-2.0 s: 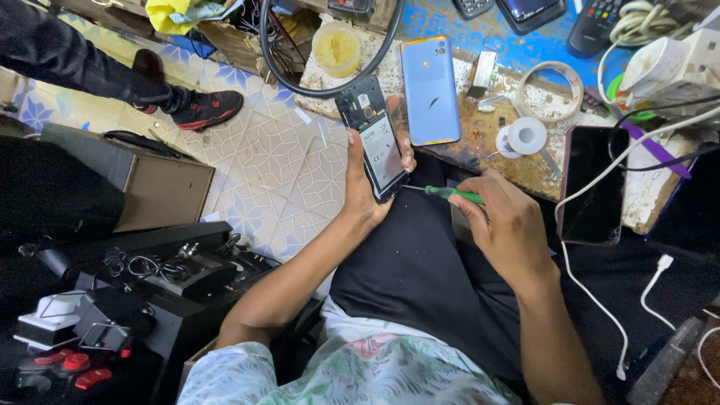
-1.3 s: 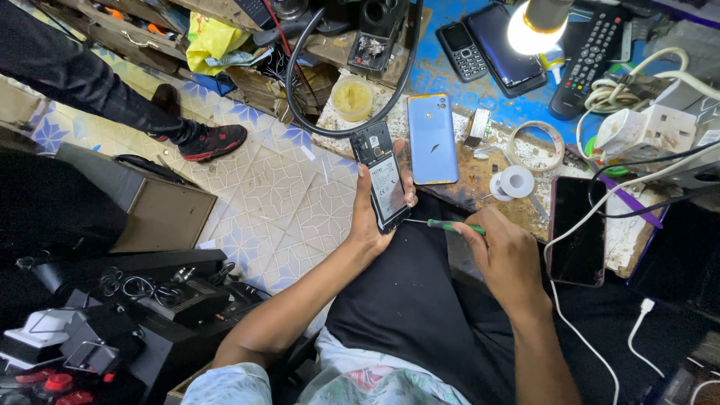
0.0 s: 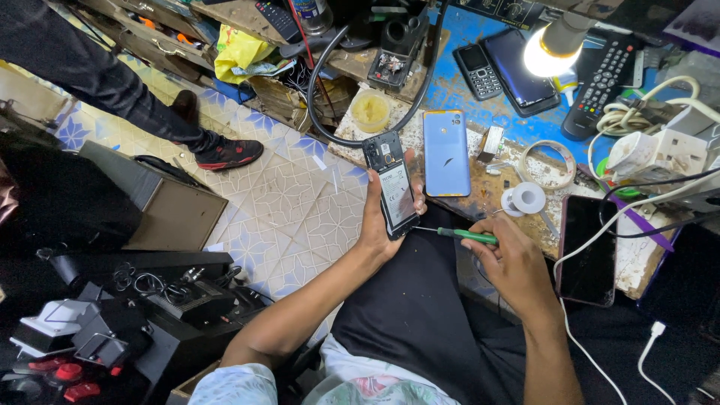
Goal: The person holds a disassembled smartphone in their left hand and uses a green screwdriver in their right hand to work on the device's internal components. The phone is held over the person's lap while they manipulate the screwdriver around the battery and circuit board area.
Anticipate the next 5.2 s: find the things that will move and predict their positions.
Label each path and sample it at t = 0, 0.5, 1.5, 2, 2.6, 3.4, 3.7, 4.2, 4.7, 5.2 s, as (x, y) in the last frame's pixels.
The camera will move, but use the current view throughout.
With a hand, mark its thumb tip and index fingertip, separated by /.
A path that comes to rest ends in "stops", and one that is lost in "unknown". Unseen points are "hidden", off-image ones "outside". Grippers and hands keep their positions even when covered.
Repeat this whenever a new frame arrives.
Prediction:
green screwdriver: (461, 234) (461, 234) (526, 173) (517, 163) (505, 154) (505, 163) stops
right hand: (466, 240)/(472, 233) (466, 241)/(472, 234) (520, 191)/(519, 181) (511, 180)/(507, 172) (486, 179)/(492, 164) (451, 185)/(450, 175) (451, 180)/(447, 178) (453, 175)/(444, 164) (461, 172)/(448, 153) (466, 176)/(453, 173)

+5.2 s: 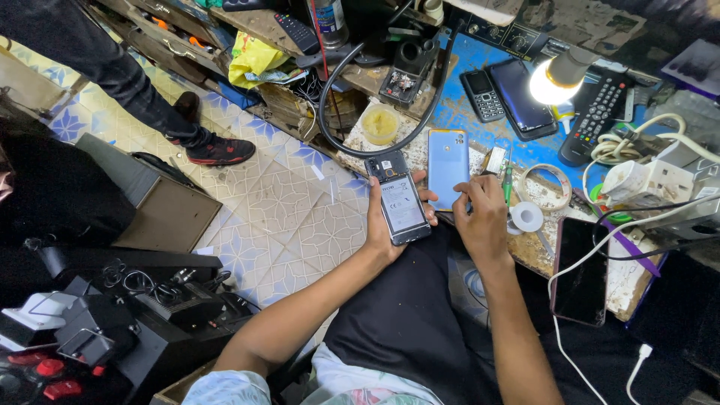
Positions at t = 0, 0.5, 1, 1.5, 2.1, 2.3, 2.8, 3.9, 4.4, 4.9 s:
left hand: (371, 178)/(424, 173) (370, 178)/(424, 174) (369, 180)/(426, 175) (365, 187)/(436, 176) (367, 188)/(443, 177) (368, 187)/(443, 178) (367, 186)/(440, 177) (369, 186)/(440, 175) (365, 183)/(428, 174) (365, 185)/(422, 175)
right hand: (468, 192)/(456, 189) (488, 204)/(479, 200) (504, 231)/(500, 228) (487, 239)/(480, 238) (462, 242)/(456, 240) (462, 242)/(454, 240) (448, 245)/(444, 240) (436, 248)/(437, 242) (484, 244)/(476, 242) (527, 238)/(516, 237)

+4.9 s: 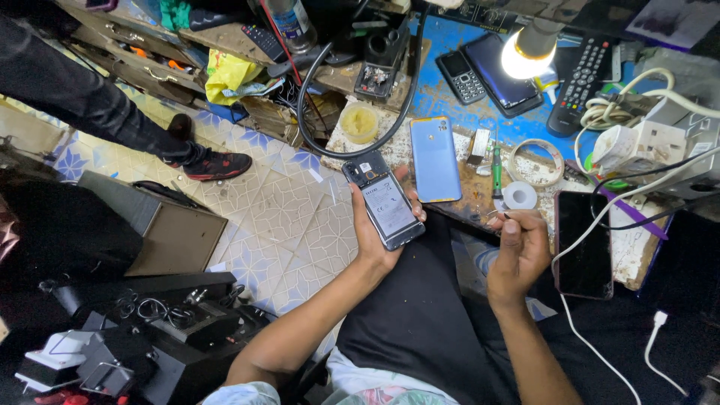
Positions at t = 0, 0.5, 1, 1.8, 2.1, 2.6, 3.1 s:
disassembled smartphone with exposed battery: (384, 200) (386, 200) (389, 201) (390, 204) (391, 202) (392, 200) (402, 206)
left hand: (348, 187)/(405, 169) (351, 186)/(409, 171) (354, 186)/(411, 172) (356, 186)/(413, 174) (357, 188)/(415, 173) (352, 190)/(425, 169) (365, 194)/(436, 179)
right hand: (514, 221)/(504, 221) (498, 217)/(493, 211) (487, 217)/(486, 213) (476, 216)/(479, 213) (506, 203)/(508, 183) (463, 225)/(457, 212) (452, 221)/(419, 236)

